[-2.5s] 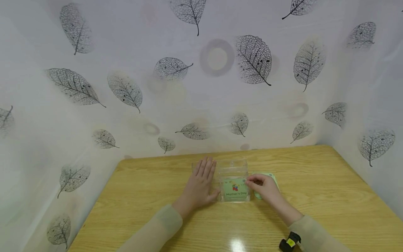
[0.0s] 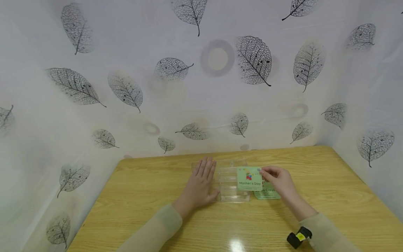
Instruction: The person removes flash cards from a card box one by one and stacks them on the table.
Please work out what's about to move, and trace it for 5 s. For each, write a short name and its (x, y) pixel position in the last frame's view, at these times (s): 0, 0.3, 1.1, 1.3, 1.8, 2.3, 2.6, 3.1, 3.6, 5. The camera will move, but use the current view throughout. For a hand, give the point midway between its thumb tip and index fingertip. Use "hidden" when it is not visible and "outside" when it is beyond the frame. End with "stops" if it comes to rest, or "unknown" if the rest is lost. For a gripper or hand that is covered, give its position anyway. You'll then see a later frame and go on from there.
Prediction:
green Mother's Day flash card: (250, 178) (251, 178) (257, 178) (258, 178) (262, 178) (263, 179) (264, 180) (265, 182) stops
right hand: (260, 172) (262, 172) (267, 170) (268, 170) (272, 170) (273, 172) (274, 172) (275, 174) stops

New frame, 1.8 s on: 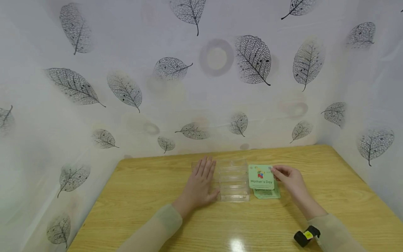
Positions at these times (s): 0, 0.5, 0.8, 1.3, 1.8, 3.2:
green Mother's Day flash card: (261, 177) (262, 179) (263, 180) (264, 181) stops

